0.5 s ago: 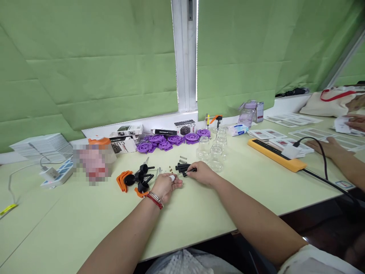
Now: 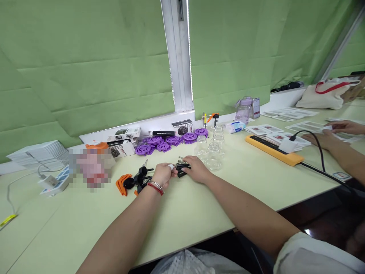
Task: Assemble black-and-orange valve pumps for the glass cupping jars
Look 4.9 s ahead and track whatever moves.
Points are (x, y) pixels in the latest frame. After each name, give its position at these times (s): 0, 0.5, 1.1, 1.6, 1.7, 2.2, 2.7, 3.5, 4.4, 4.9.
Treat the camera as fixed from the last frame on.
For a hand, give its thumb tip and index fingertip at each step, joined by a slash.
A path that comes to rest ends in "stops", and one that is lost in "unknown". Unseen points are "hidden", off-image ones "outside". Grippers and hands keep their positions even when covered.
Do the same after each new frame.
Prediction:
black pump head with metal stem: hidden hidden hidden hidden hidden hidden (145, 198) (162, 188) (163, 191) (164, 192)
orange pump lever: (136, 193) (136, 193) (136, 193) (136, 193) (136, 193) (136, 193) (136, 193) (156, 202) (152, 191) (149, 192)
left hand: (173, 168)/(176, 166) (179, 164)/(178, 165) (176, 156)/(176, 156) (179, 156)/(182, 154) (179, 157)/(183, 155) (178, 159)/(183, 157) (167, 154)/(170, 150) (159, 194)/(155, 193) (160, 196)/(165, 187) (159, 198)/(166, 192)
right hand: (183, 170)/(182, 163) (180, 174)/(180, 162) (180, 174)/(181, 162) (181, 174)/(181, 164) (181, 174)/(181, 164) (182, 173)/(181, 163) (182, 173)/(181, 162) (179, 174)/(177, 164) (168, 195)/(171, 193) (164, 185)/(170, 188)

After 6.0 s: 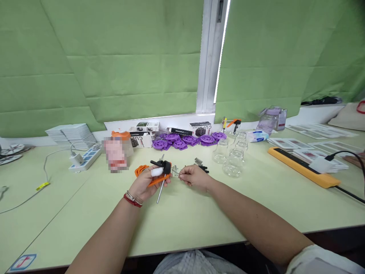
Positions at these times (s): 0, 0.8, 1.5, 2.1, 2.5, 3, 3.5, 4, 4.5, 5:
black pump head with metal stem: (165, 167) (160, 165) (186, 148) (168, 158) (165, 161) (170, 162) stops
orange pump lever: (159, 180) (158, 178) (137, 159) (138, 177) (140, 179) (138, 176) (136, 173) stops
left hand: (164, 170)/(169, 168) (162, 171)/(165, 162) (142, 164)/(141, 155) (135, 171)/(136, 174) (138, 166)/(138, 171) (136, 167)/(137, 171) (131, 210)/(130, 191) (136, 208)/(133, 191) (160, 227)/(162, 199) (169, 159)/(169, 154)
right hand: (179, 176)/(180, 179) (172, 170)/(174, 174) (187, 147)/(191, 155) (172, 159)/(172, 159) (171, 162)/(169, 162) (199, 178)/(193, 168) (225, 206)/(221, 183) (226, 205)/(222, 184) unknown

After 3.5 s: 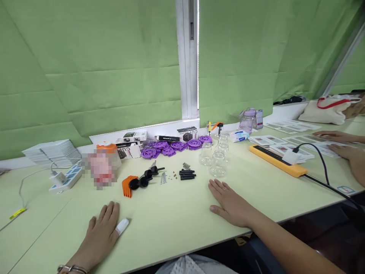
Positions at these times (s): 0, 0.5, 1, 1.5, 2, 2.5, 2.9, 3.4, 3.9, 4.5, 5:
black pump head with metal stem: (154, 170) (154, 170) (154, 170) (154, 170) (161, 169) (158, 165) (156, 162) (150, 196) (144, 202) (147, 201) (158, 200)
small brass nut: hidden hidden hidden hidden hidden hidden hidden hidden (175, 175) (183, 177) (189, 187)
left hand: (119, 226)/(118, 206) (124, 223)/(121, 205) (148, 239)/(150, 210) (157, 168)/(156, 162) (159, 173)/(159, 168) (157, 169)/(157, 167) (155, 160)/(156, 158) (151, 188)/(155, 181) (151, 205)/(160, 198) (156, 206)/(157, 200) (166, 204)/(166, 199)

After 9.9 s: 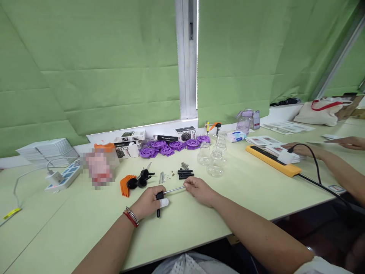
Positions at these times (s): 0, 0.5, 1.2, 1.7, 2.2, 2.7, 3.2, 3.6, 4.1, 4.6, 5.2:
black pump head with metal stem: (160, 196) (160, 196) (160, 197) (160, 197) (160, 197) (160, 197) (160, 198) (158, 198) (159, 155) (158, 159) (158, 158)
left hand: (168, 201)/(166, 199) (168, 202)/(165, 200) (169, 203)/(165, 200) (169, 203)/(166, 200) (168, 203)/(165, 201) (168, 204)/(167, 198) (168, 204)/(167, 199) (168, 204)/(166, 198) (131, 173)/(132, 171) stops
right hand: (185, 185)/(187, 189) (185, 186)/(187, 189) (185, 189)/(186, 192) (185, 190)/(188, 193) (185, 190)/(188, 193) (186, 190)/(188, 193) (186, 190)/(188, 194) (186, 192)/(186, 197) (179, 153)/(179, 156) (178, 158)/(177, 159) (152, 173)/(158, 175)

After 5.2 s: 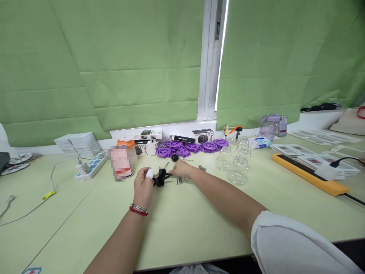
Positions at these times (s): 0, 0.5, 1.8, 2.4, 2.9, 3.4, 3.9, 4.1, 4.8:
black pump head with metal stem: (163, 174) (163, 173) (166, 191) (169, 195) (171, 194) (173, 196) stops
small brass nut: hidden hidden hidden (190, 172) (202, 189) (201, 190) stops
left hand: (154, 172)/(152, 170) (155, 172)/(153, 170) (174, 185)/(171, 188) (177, 199)/(174, 200) (180, 197)/(178, 198) (182, 198)/(180, 199) stops
right hand: (169, 172)/(175, 175) (165, 172)/(171, 176) (193, 177)/(191, 176) (193, 172)/(191, 174) (202, 192)/(204, 189) (201, 191)/(202, 190) (201, 191)/(202, 191) (202, 191)/(202, 192) (202, 190)/(206, 196)

